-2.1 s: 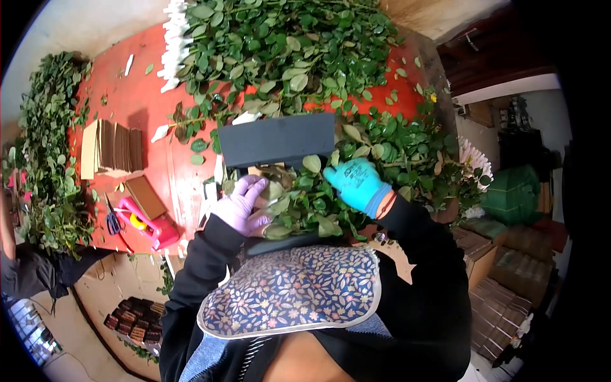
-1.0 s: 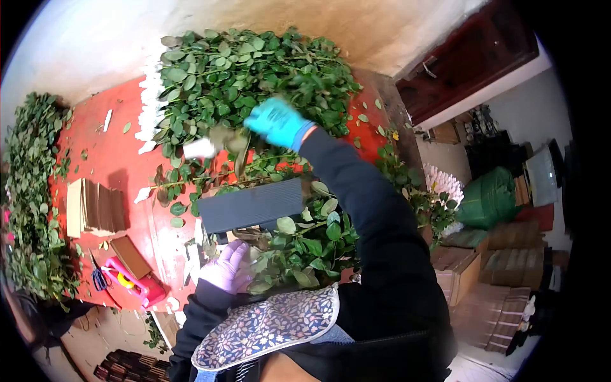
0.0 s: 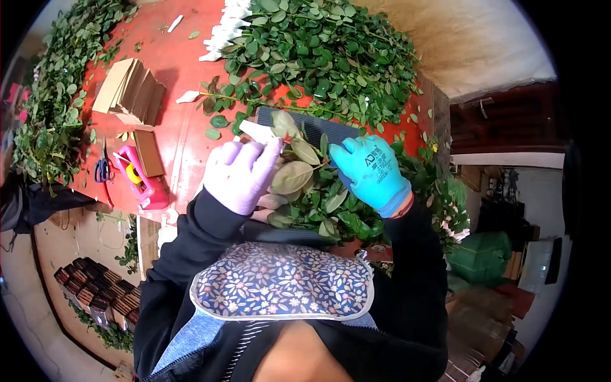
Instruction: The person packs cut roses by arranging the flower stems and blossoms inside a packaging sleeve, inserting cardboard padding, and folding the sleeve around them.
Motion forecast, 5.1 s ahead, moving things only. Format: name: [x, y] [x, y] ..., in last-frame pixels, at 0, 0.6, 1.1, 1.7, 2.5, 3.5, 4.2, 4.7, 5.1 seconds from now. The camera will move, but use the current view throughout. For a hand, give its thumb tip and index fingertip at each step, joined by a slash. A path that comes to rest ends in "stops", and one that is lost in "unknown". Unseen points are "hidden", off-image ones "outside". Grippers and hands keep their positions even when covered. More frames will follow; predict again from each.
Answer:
pale pink rose with leafy stem: [305, 153] [297, 124] [297, 96] [320, 162] [323, 161] [303, 168] [292, 174] [292, 175] [297, 174]
white mesh bud cover: [258, 132] [244, 96] [227, 57] [284, 155] [291, 160] [232, 161] hidden hidden hidden
left hand: [262, 170]/[278, 142] [290, 158]/[279, 118] [322, 221]/[316, 213] [192, 267]/[189, 267] [280, 166]/[279, 156] [228, 176]/[230, 173] [266, 167]/[266, 168] [243, 165]/[242, 166] [253, 187]/[245, 175]
right hand: [345, 164]/[337, 152] [339, 147]/[331, 128] [343, 130]/[340, 114] [346, 169]/[339, 160] [351, 167]/[352, 159] [315, 177]/[314, 166] [307, 182]/[307, 176] [303, 181]/[305, 175] [311, 191]/[310, 175]

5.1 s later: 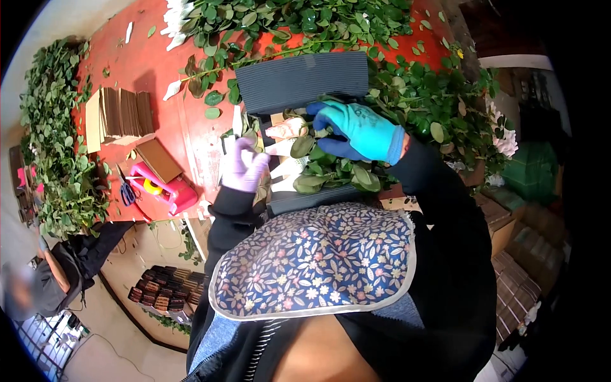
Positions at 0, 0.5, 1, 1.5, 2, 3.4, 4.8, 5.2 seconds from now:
white mesh bud cover: [285, 169] [285, 169] [280, 169] [220, 185] hidden hidden hidden hidden
left hand: [262, 155]/[249, 146] [266, 153]/[263, 153] [272, 176]/[266, 168] [210, 199]/[211, 200] [227, 218]/[223, 212] [243, 204]/[246, 193] [288, 175]/[297, 159] [290, 176]/[298, 162]
right hand: [323, 141]/[318, 122] [330, 142]/[320, 132] [327, 162]/[319, 149] [331, 154]/[324, 149] [313, 179]/[309, 169] [323, 177]/[326, 170] [312, 150]/[314, 141] [314, 138]/[312, 109]

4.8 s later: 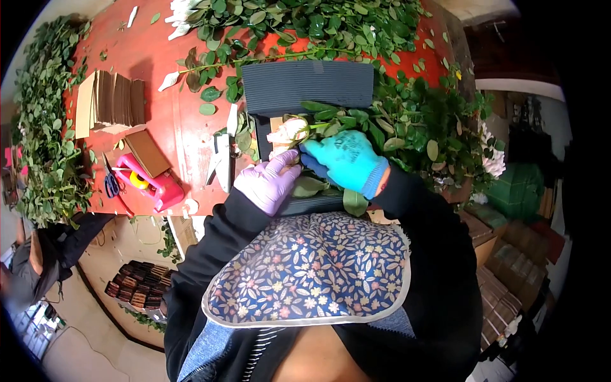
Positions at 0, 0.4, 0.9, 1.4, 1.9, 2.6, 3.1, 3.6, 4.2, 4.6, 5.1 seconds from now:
pale pink rose with leafy stem: [305, 128] [305, 128] [325, 168] [327, 181] [327, 181] [327, 181] [345, 197] [289, 125] stops
left hand: [286, 183]/[297, 167] [288, 183]/[297, 170] [285, 186]/[297, 172] [285, 185]/[298, 172] [290, 183]/[297, 161] [291, 179]/[298, 152] [290, 176]/[297, 151] [288, 178]/[293, 155] [290, 160]/[294, 136] [292, 155]/[300, 134] [293, 155]/[293, 131]
right hand: [313, 159]/[315, 150] [318, 148]/[319, 118] [327, 172]/[334, 153] [303, 146]/[306, 134] [316, 150]/[302, 135] [342, 178]/[334, 162] [357, 188]/[344, 174] [306, 130]/[300, 119] [316, 148]/[309, 130] [324, 156]/[324, 135] [335, 156]/[332, 133]

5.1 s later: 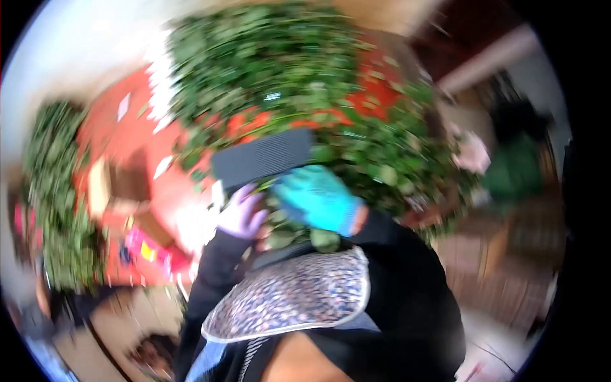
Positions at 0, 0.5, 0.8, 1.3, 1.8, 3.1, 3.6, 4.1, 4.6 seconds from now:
brown cardboard padding sheet: [151, 230] [151, 230] [150, 232] [175, 217] [267, 211] [269, 216] [270, 194] [274, 197] [265, 200]
black corrugated packaging sleeve: [273, 191] [273, 191] [273, 191] [273, 191] [273, 191] [269, 212] [273, 200] [277, 211] [275, 199]
left hand: [263, 214]/[259, 196] [157, 220]/[136, 218] [140, 231]/[126, 226] [178, 227]/[170, 214] [226, 213]/[220, 216] [266, 225]/[257, 200] [266, 220]/[259, 202] [272, 231]/[262, 207] [272, 221]/[270, 202]
right hand: [289, 206]/[282, 190] [291, 204]/[279, 187] [288, 205]/[277, 188] [273, 218]/[263, 200] [269, 203]/[278, 212] [296, 246]/[293, 239] [280, 223]/[291, 215] [292, 216]/[292, 209] [293, 252]/[292, 242]

